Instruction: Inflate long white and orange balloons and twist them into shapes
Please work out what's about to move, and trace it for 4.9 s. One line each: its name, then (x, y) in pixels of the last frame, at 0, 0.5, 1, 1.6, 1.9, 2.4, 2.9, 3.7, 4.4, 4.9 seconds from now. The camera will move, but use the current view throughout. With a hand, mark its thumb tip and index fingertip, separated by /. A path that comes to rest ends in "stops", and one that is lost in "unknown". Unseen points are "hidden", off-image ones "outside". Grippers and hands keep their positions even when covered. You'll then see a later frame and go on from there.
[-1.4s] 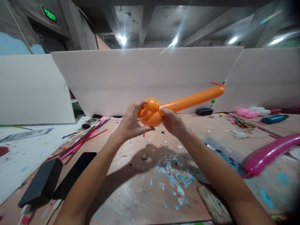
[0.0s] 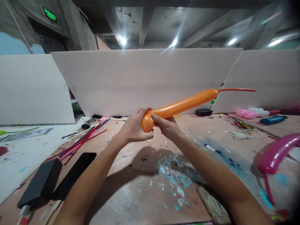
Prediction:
orange twisted long balloon: (162, 112) (161, 119) (160, 118) (161, 117) (162, 113) (164, 106) (164, 108) (161, 108) (162, 108) (160, 110)
left hand: (150, 131)/(154, 110) (145, 127)/(157, 128) (141, 122)/(164, 129) (148, 118)/(163, 124) (148, 113)/(155, 118) (153, 124)/(154, 105) (147, 123)/(157, 104) (143, 118)/(155, 110) (142, 121)/(153, 109) (146, 127)/(150, 113)
right hand: (152, 115)/(153, 114) (151, 127)/(154, 124) (153, 130)/(152, 119) unknown

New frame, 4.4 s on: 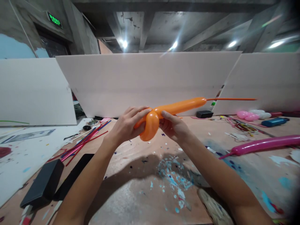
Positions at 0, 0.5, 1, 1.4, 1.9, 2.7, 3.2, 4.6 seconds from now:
orange twisted long balloon: (162, 111) (160, 112) (156, 115) (156, 114) (156, 115) (157, 113) (149, 115) (121, 110)
left hand: (143, 123)/(153, 111) (147, 129)/(151, 115) unknown
right hand: (161, 112)/(158, 111) (158, 115)/(158, 114) (154, 115)/(153, 117) (153, 118)/(153, 116) (157, 115)/(156, 112) (160, 108)/(159, 111) (162, 109)/(164, 109) unknown

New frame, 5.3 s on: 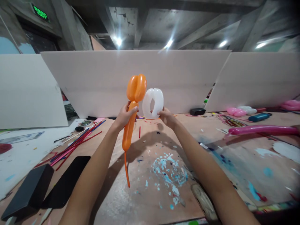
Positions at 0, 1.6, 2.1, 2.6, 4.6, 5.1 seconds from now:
orange twisted long balloon: (134, 106) (145, 109) (144, 115) (137, 107) (137, 91) (140, 122)
white twisted long balloon: (148, 105) hidden hidden (164, 107) (152, 104) (147, 98)
left hand: (139, 107)/(137, 105) (143, 114)/(146, 109) (142, 113)/(150, 116) (143, 108)/(144, 108) (138, 112)/(133, 108) (141, 121)/(142, 119)

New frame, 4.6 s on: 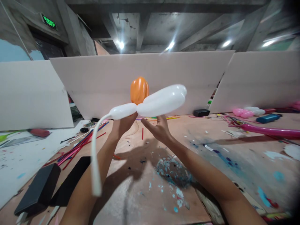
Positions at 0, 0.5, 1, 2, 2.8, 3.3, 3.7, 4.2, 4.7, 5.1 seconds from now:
orange twisted long balloon: (139, 92) (143, 123) (158, 124) (128, 104) (141, 108) (152, 102) (156, 106) (148, 111) stops
white twisted long balloon: (155, 105) (150, 99) (147, 104) (144, 110) (158, 106) (163, 92) (166, 92) (156, 98) stops
left hand: (141, 113)/(135, 110) (144, 122)/(145, 120) (145, 125)/(150, 124) (131, 104)/(129, 109) (139, 113)/(142, 108) (120, 106)/(121, 99) (125, 107)/(127, 104) (141, 118)/(142, 118) (140, 113)/(137, 120) (140, 115)/(137, 122)
right hand: (142, 119)/(143, 113) (147, 116)/(164, 98) (150, 122)/(153, 105) (150, 108)/(149, 109) (139, 123)/(137, 117) (152, 111)/(152, 108) (160, 114)/(156, 108) (155, 120)/(150, 113) stops

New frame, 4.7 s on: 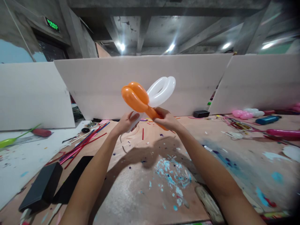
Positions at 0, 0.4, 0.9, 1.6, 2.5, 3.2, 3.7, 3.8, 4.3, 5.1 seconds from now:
orange twisted long balloon: (149, 110) (149, 110) (147, 111) (144, 112) (156, 110) (155, 109) (149, 104) (142, 100) (153, 111) (111, 138)
white twisted long balloon: (157, 98) (156, 98) (156, 99) (151, 101) (136, 102) (135, 110) (139, 127) (150, 118) (170, 98) (151, 98)
left hand: (140, 113)/(138, 120) (141, 116)/(137, 122) (138, 117)/(133, 125) (142, 113)/(142, 116) (147, 117)/(146, 108) (145, 116)/(147, 115) (140, 117)/(140, 113) (135, 113)/(139, 109) (145, 118)/(151, 115) (150, 120)/(153, 120)
right hand: (154, 119)/(149, 113) (155, 119)/(150, 113) (155, 120)/(149, 114) (142, 123)/(147, 112) (146, 117)/(154, 104) (166, 100)/(147, 108) (152, 121)/(143, 116) (150, 116)/(143, 112) (163, 103)/(154, 103) (153, 108)/(153, 108)

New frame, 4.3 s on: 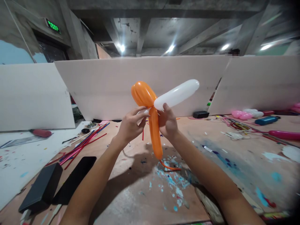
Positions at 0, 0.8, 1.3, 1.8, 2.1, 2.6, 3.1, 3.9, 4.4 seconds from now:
orange twisted long balloon: (153, 111) (112, 138) stops
white twisted long balloon: (170, 99) (151, 99) (137, 106) (136, 110) (144, 108) (147, 109) (149, 106) stops
left hand: (145, 119)/(151, 116) (150, 120)/(153, 121) (142, 116)/(142, 114) (139, 113)/(144, 115) (141, 108)/(143, 110) (154, 119)/(152, 114) (150, 111)/(151, 116) (151, 111)/(150, 122) (150, 113)/(150, 119)
right hand: (163, 103)/(154, 104) (153, 109)/(153, 108) (146, 117)/(145, 116) (149, 111)/(146, 120) (142, 124)/(152, 101) (148, 123)/(150, 123) (148, 120)/(151, 120) (148, 120)/(149, 120) (151, 118)/(149, 120)

